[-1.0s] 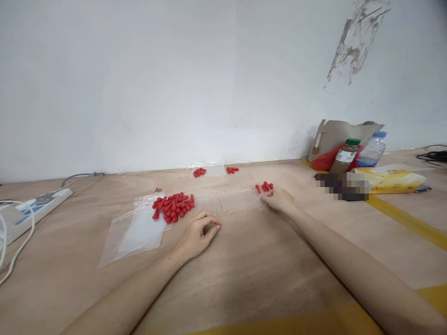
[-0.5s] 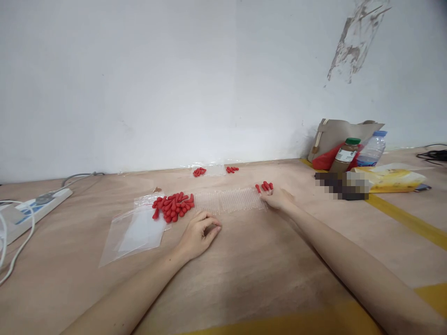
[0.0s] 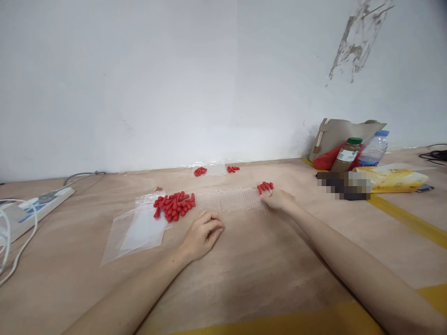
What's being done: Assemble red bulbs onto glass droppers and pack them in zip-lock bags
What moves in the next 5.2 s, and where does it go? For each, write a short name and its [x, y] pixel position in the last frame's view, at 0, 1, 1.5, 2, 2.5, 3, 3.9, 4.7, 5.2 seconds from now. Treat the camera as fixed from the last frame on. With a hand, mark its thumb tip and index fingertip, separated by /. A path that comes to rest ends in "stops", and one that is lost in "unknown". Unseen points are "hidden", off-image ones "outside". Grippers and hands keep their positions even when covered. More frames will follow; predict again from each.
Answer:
red rubber bulb: hidden hidden hidden [199, 184] [220, 217] [219, 218] [219, 227] [261, 176] [265, 185]
clear glass dropper tube: hidden [248, 201] [236, 211] [238, 205] [235, 213] [232, 216] [231, 225] [268, 187] hidden
left hand: [221, 229]/[226, 230] [189, 205]/[189, 201] [193, 194]/[189, 193] [197, 189]/[196, 190] [221, 221]/[225, 218] [222, 220]/[225, 219] [225, 228]/[226, 229] [217, 225]/[220, 213] [218, 226]/[221, 223]
right hand: [263, 195]/[264, 196] [251, 202]/[247, 200] [246, 212]/[240, 214] [246, 209]/[242, 210] [244, 213]/[237, 212] [242, 216]/[235, 215] [242, 223]/[236, 227] [268, 189]/[266, 191] [270, 193]/[270, 192]

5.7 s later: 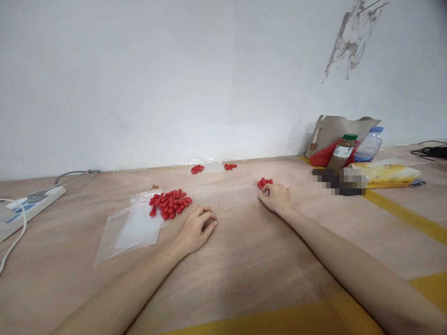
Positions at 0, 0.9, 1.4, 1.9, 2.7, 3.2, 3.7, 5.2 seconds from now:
red rubber bulb: hidden hidden hidden [178, 191] [208, 214] [219, 212] [222, 222] [243, 175]
clear glass dropper tube: hidden [257, 194] [230, 222] [229, 222] [236, 209] [233, 213] [233, 222] [254, 185]
left hand: [215, 222]/[217, 222] [193, 202]/[191, 201] [177, 188]/[175, 186] [184, 191]/[178, 191] [220, 214]/[215, 214] [221, 216]/[222, 213] [223, 223]/[227, 223] [217, 225]/[220, 214]
right hand: [263, 193]/[264, 194] [262, 191]/[265, 193] [242, 225]/[244, 225] [234, 225]/[238, 220] [242, 210]/[238, 214] [240, 216]/[236, 218] [241, 220]/[237, 225] [255, 187]/[253, 191]

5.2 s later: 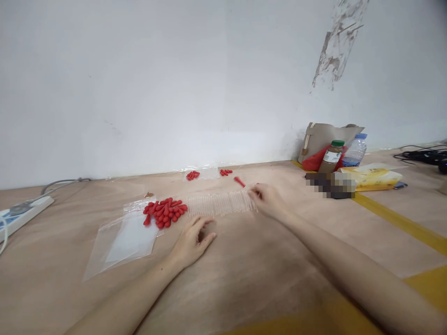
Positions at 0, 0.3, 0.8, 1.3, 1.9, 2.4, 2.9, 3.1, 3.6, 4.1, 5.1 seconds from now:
red rubber bulb: [239, 181] [261, 182] [262, 185] [263, 186] hidden hidden hidden hidden hidden hidden hidden
clear glass dropper tube: [249, 191] [266, 190] hidden hidden hidden hidden hidden hidden hidden hidden hidden
red rubber bulb: hidden hidden hidden hidden hidden hidden [150, 200] [162, 193] [210, 223] [208, 224] [208, 234]
clear glass dropper tube: hidden hidden hidden hidden hidden hidden [248, 198] [238, 200] [225, 216] [222, 223] [221, 232]
left hand: [214, 232]/[216, 221] [215, 235]/[218, 230] [215, 235]/[218, 235] [215, 234]/[219, 234] [216, 235]/[219, 235] [153, 197]/[152, 198] [155, 196]/[152, 199] [163, 187]/[163, 187] [213, 226]/[216, 229] [212, 226]/[216, 227] [215, 236]/[217, 238]
right hand: [251, 193]/[249, 197] [264, 187]/[263, 189] [266, 192]/[263, 191] [265, 192]/[262, 191] [256, 200]/[259, 203] [253, 195]/[258, 204] [248, 194]/[250, 199] [239, 200]/[239, 201] [232, 219]/[227, 221] [230, 225]/[223, 226] [229, 229]/[227, 235]

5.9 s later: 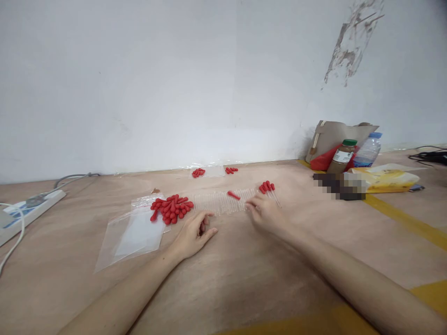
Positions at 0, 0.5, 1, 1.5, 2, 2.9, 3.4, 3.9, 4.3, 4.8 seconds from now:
red rubber bulb: [233, 195] [265, 187] [264, 186] hidden hidden hidden hidden hidden hidden hidden
red rubber bulb: hidden hidden hidden hidden hidden [153, 217] [215, 221] [218, 222] [219, 226] [220, 226]
clear glass dropper tube: hidden hidden hidden hidden [259, 199] [243, 197] [236, 214] [232, 222] stops
left hand: [215, 228]/[216, 216] [215, 229]/[217, 226] [216, 228]/[217, 228] [216, 228]/[217, 229] [216, 229]/[217, 229] [155, 219]/[144, 219] [217, 225]/[220, 224] [223, 226]/[222, 226] [223, 227]/[228, 229] [221, 228]/[226, 229]
right hand: [249, 203]/[246, 207] [262, 191]/[264, 193] [260, 192]/[263, 195] [259, 194]/[264, 197] [261, 196]/[262, 197] [247, 198]/[245, 198] [242, 218]/[237, 219] [239, 225]/[233, 225] [240, 224]/[229, 225] [239, 224]/[235, 228]

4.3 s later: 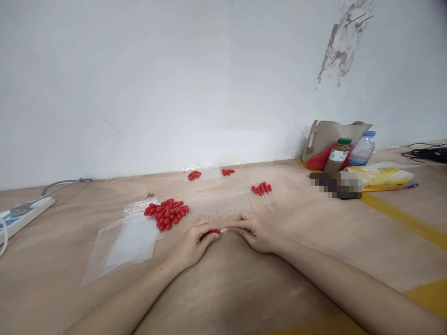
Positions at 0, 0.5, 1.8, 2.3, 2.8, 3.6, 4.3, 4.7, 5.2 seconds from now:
red rubber bulb: [215, 232] [216, 232] [213, 228] [265, 189] [266, 190] hidden hidden hidden hidden
red rubber bulb: hidden hidden hidden hidden hidden hidden hidden [170, 201] [206, 217]
clear glass dropper tube: hidden hidden hidden hidden hidden [250, 203] [232, 207] [230, 218] [229, 216]
left hand: [219, 233]/[224, 234] [218, 234]/[222, 235] [210, 231]/[213, 218] [210, 235]/[212, 233] [210, 235]/[212, 236] [210, 235]/[213, 236] [165, 199]/[164, 197] [178, 200]/[171, 201] [202, 215]/[203, 213]
right hand: [236, 229]/[226, 231] [236, 229]/[231, 233] [231, 231]/[232, 235] [261, 191]/[265, 198] [261, 194]/[267, 200] [253, 198]/[255, 201] [238, 213]/[233, 211] [239, 221]/[234, 222] [240, 221]/[232, 218]

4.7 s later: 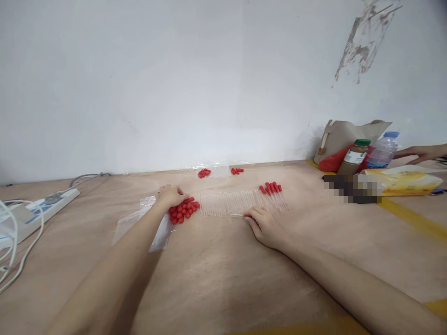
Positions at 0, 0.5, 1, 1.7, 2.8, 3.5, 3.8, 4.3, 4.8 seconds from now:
red rubber bulb: [182, 196] [217, 212] [219, 218] [221, 228] [220, 230] [268, 187] [267, 187] hidden hidden
clear glass dropper tube: [240, 215] [239, 213] [234, 218] [234, 225] [233, 229] hidden hidden hidden hidden
left hand: [189, 196]/[182, 196] [213, 210]/[214, 208] [223, 221]/[222, 218] [226, 229]/[229, 230] [226, 232]/[228, 230] [220, 229]/[222, 231] stops
right hand: [249, 218]/[243, 219] [250, 218]/[242, 215] [243, 221]/[237, 221] [242, 223]/[234, 223] [236, 229]/[235, 235] [266, 189]/[267, 192] [267, 191]/[270, 193] [264, 195]/[266, 198] [262, 195]/[262, 190]

